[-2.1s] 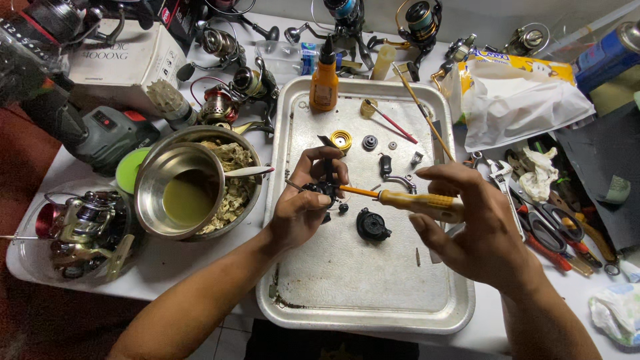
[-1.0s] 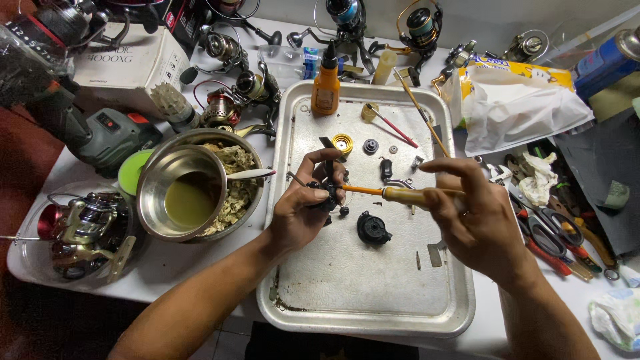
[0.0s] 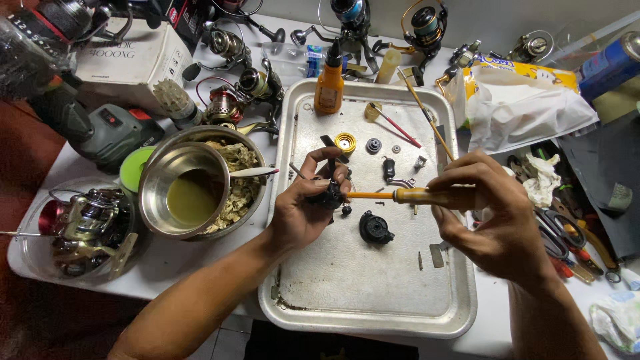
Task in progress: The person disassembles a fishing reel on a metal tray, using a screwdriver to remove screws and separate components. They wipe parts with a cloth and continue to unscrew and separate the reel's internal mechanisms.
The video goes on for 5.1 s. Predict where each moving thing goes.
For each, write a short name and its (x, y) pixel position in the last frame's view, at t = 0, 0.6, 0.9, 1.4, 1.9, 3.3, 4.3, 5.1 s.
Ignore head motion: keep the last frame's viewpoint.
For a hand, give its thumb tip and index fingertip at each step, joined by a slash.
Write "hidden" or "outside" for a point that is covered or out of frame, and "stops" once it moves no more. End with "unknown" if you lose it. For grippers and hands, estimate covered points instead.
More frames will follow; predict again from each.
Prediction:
orange screwdriver with yellow handle: (412, 196) (403, 203) (404, 202) (403, 212) stops
left hand: (322, 187)/(338, 153) (324, 189)/(341, 156) (324, 190)/(342, 156) (331, 190)/(340, 157) (330, 189)/(339, 155) (339, 195)/(341, 159) (336, 194)/(340, 158) (334, 194)/(339, 159)
right hand: (435, 206)/(433, 187) (422, 213)/(419, 194) (422, 213)/(420, 194) (439, 220)/(431, 192) (439, 218)/(421, 185) (432, 212)/(417, 187) (432, 213)/(424, 171) (424, 224)/(426, 173)

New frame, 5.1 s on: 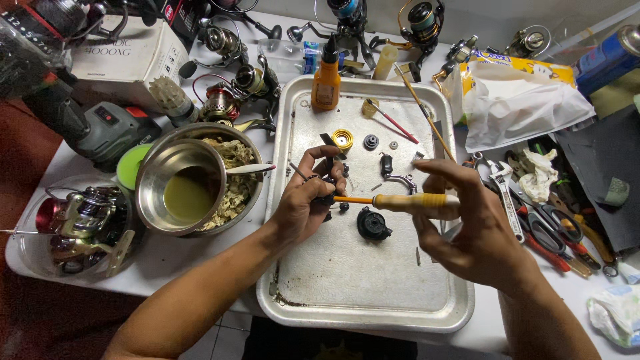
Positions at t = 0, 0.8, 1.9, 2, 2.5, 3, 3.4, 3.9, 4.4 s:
orange screwdriver with yellow handle: (396, 203) (395, 201) (407, 201) (412, 194) (406, 189) (400, 196) (403, 197) (402, 192) (403, 185)
right hand: (420, 218)/(422, 167) (427, 219)/(419, 170) (430, 207)/(433, 191) (436, 201)/(441, 181) (422, 196)/(429, 178) (432, 200)/(427, 181) (421, 195)/(423, 164) (419, 203)/(435, 165) (422, 194)/(426, 174)

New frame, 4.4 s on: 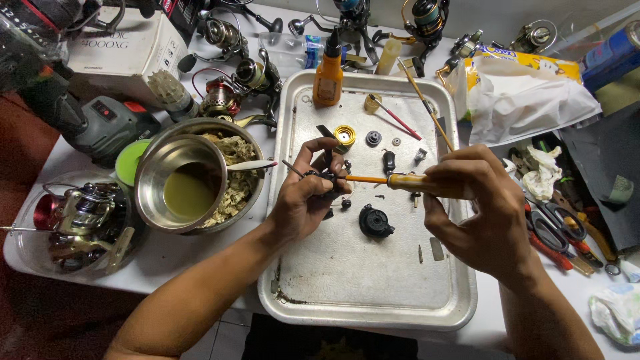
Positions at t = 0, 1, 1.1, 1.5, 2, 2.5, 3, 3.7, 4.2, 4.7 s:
orange screwdriver with yellow handle: (408, 183) (406, 190) (406, 190) (406, 189) (402, 195) (402, 195) (402, 194) (404, 197) (404, 204) (354, 266)
right hand: (427, 193)/(433, 172) (422, 196)/(430, 177) (424, 197)/(429, 175) (424, 198)/(428, 174) (433, 200)/(422, 170) (417, 203)/(424, 163) (427, 205)/(419, 164) (423, 201)/(416, 165) (429, 224)/(415, 192) (376, 285)/(370, 263)

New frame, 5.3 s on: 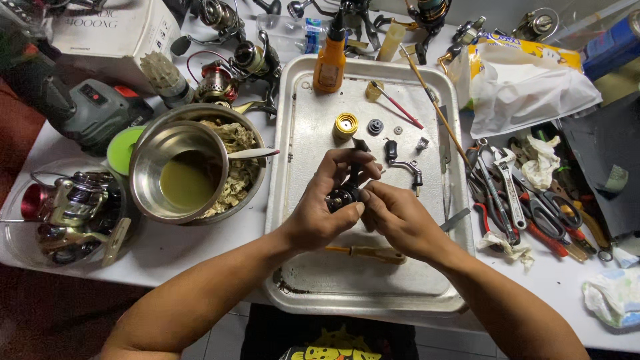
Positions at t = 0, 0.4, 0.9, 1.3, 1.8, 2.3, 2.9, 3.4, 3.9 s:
black fishing reel body with shaft: (342, 195) (346, 193) (342, 183) (348, 185) (345, 179) (345, 187) (351, 192) (345, 182) (350, 182)
left hand: (362, 210)/(367, 159) (364, 205)/(368, 157) (343, 183)/(354, 146) (342, 188)/(364, 150) (340, 179)/(364, 143) (349, 201)/(365, 144) (363, 210)/(374, 153) (353, 190)/(360, 141) (354, 194)/(365, 145)
right hand: (362, 191)/(358, 216) (358, 202)/(359, 205) (447, 226)/(451, 223) (464, 256)/(473, 248) (465, 249)/(466, 248) (379, 187)/(376, 189) (365, 194)/(370, 189) (409, 204)/(410, 193) (461, 248)/(470, 253)

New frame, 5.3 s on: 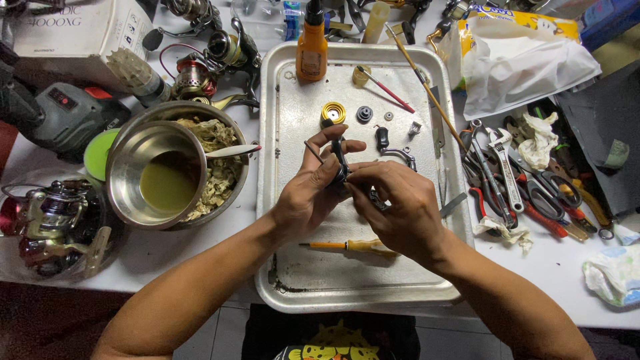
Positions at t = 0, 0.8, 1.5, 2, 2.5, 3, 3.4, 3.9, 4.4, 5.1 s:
black fishing reel body with shaft: (336, 174) (328, 183) (323, 198) (356, 182) (347, 171) (345, 172) (348, 172) (349, 172) (353, 174) (346, 167)
black reel side cover: hidden hidden hidden hidden hidden hidden hidden hidden (369, 172) (395, 156)
left hand: (332, 160)/(343, 133) (325, 147)/(348, 149) (295, 153)/(348, 179) (339, 163)/(381, 169) (347, 158)/(363, 163) (349, 155)/(365, 154) (358, 164)/(364, 151) (358, 168)/(366, 151) (362, 172)/(372, 153) (338, 151)/(365, 136)
right hand: (347, 183)/(347, 177) (457, 257)/(469, 253) (374, 181)/(376, 179) (386, 135)/(382, 137) (364, 181)/(352, 150) (361, 188)/(355, 163) (357, 192)/(356, 164) (357, 187)/(354, 159) (361, 191)/(360, 160) (390, 175)/(381, 134)

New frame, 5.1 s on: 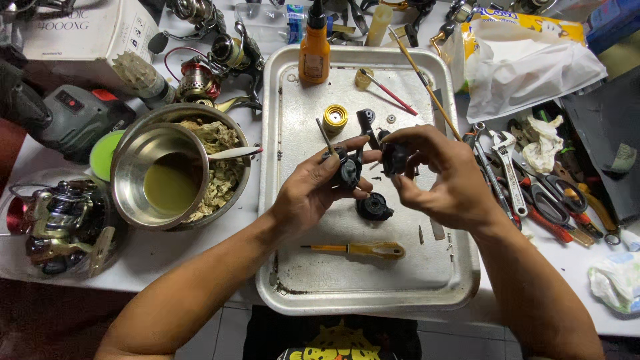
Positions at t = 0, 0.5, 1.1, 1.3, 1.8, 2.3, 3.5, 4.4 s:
black fishing reel body with shaft: (346, 170) (333, 166) (329, 165) (329, 165) (328, 163) (322, 161) (349, 186) (350, 187)
black reel side cover: (394, 160) (388, 165) (375, 178) (375, 179) (375, 181) (396, 166) hidden hidden
left hand: (337, 155)/(365, 140) (325, 159)/(351, 132) (320, 159)/(349, 131) (317, 153)/(347, 132) (310, 144)/(349, 131) (304, 140)/(336, 136) (341, 171)/(353, 173) (348, 173)/(352, 172)
right hand: (389, 179)/(380, 137) (390, 188)/(382, 147) (378, 197)/(372, 156) (378, 199)/(374, 157) (379, 197)/(374, 157) (403, 181)/(396, 147) (365, 190)/(365, 182) (363, 192)/(372, 193)

